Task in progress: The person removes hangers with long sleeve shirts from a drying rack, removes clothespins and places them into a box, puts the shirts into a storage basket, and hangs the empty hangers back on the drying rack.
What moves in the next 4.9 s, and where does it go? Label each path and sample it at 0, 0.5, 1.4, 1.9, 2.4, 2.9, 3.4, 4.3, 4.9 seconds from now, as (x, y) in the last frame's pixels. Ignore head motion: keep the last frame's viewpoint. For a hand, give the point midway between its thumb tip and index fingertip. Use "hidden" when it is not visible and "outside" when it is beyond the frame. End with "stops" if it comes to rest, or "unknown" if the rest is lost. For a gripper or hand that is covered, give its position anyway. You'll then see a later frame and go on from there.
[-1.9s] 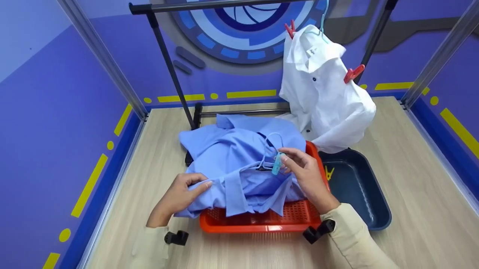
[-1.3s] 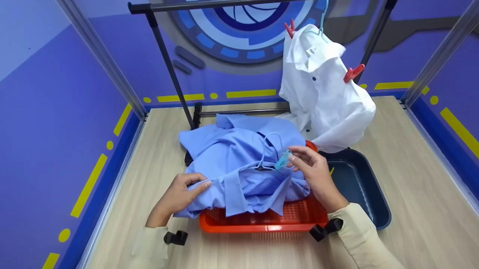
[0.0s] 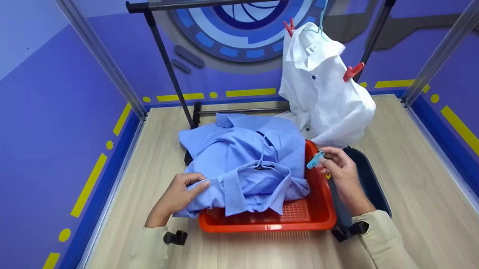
teal clothespin: (315, 161) (324, 164) (330, 164) (330, 167) (327, 173) (329, 177) (332, 177) (339, 182) (341, 185)
right hand: (323, 157) (328, 157) (331, 158) (331, 161) (329, 166) (330, 170) (331, 175) (337, 185) (339, 187)

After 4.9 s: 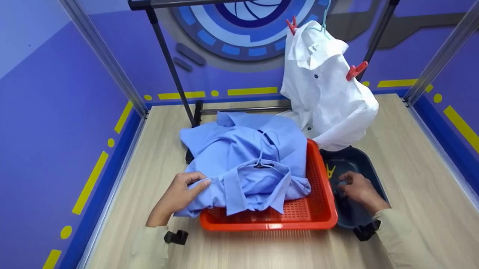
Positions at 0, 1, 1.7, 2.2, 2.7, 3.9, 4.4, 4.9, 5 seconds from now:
right hand: (340, 187) (338, 178) (329, 170) (318, 170) (307, 170) (291, 184) (288, 180) (284, 181) (284, 181)

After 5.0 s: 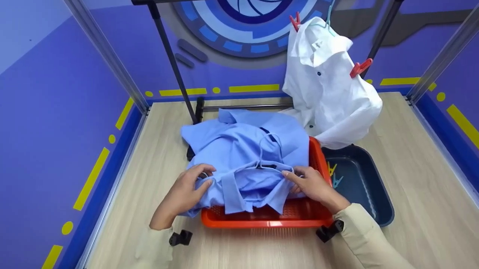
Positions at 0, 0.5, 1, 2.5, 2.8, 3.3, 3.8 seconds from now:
left hand: (217, 179) (229, 179) (240, 179) (255, 177) (260, 176) (263, 175) (258, 176)

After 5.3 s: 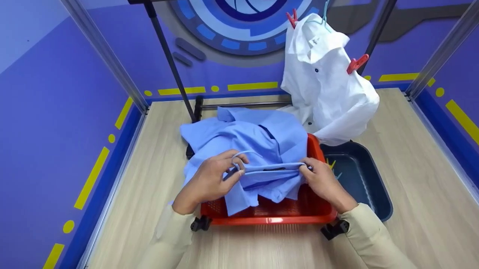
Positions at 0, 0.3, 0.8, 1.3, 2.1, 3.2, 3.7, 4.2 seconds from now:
light blue wire hanger: (241, 168) (241, 166) (238, 161) (239, 159) (236, 162) (245, 160) (243, 167) (245, 171)
left hand: (245, 174) (244, 174) (243, 169) (240, 165) (235, 168) (230, 162) (233, 163) (237, 163)

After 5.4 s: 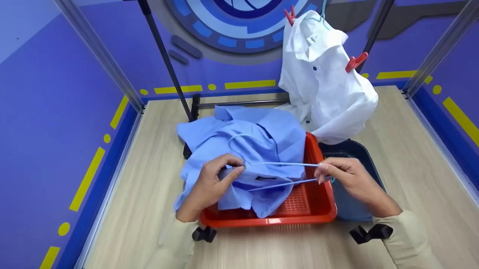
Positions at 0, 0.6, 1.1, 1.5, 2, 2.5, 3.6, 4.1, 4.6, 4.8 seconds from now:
light blue wire hanger: (254, 171) (284, 167) (305, 161) (312, 157) (312, 152) (310, 145) (290, 141) (253, 118) (230, 94) (220, 86)
left hand: (246, 171) (245, 176) (244, 181) (244, 182) (242, 177) (233, 167) (233, 171) (214, 158) (199, 142) (193, 134)
right hand: (321, 173) (352, 164) (378, 159) (387, 158) (387, 156) (382, 154) (367, 143) (336, 169) (326, 182) (326, 186)

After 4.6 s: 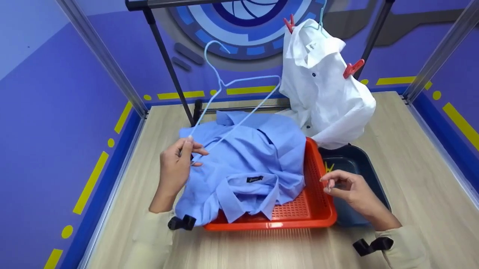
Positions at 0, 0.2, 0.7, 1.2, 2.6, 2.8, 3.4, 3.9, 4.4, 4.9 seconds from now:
light blue wire hanger: (230, 100) (221, 92) (211, 81) (205, 75) (193, 54) (193, 57) (195, 63) stops
left hand: (200, 146) (194, 139) (188, 128) (184, 121) (182, 95) (183, 94) (183, 103) (180, 115) (190, 137) (218, 169)
right hand: (325, 187) (325, 190) (325, 190) (326, 192) (318, 192) (317, 192) (317, 192) (317, 191) (312, 188) (301, 183)

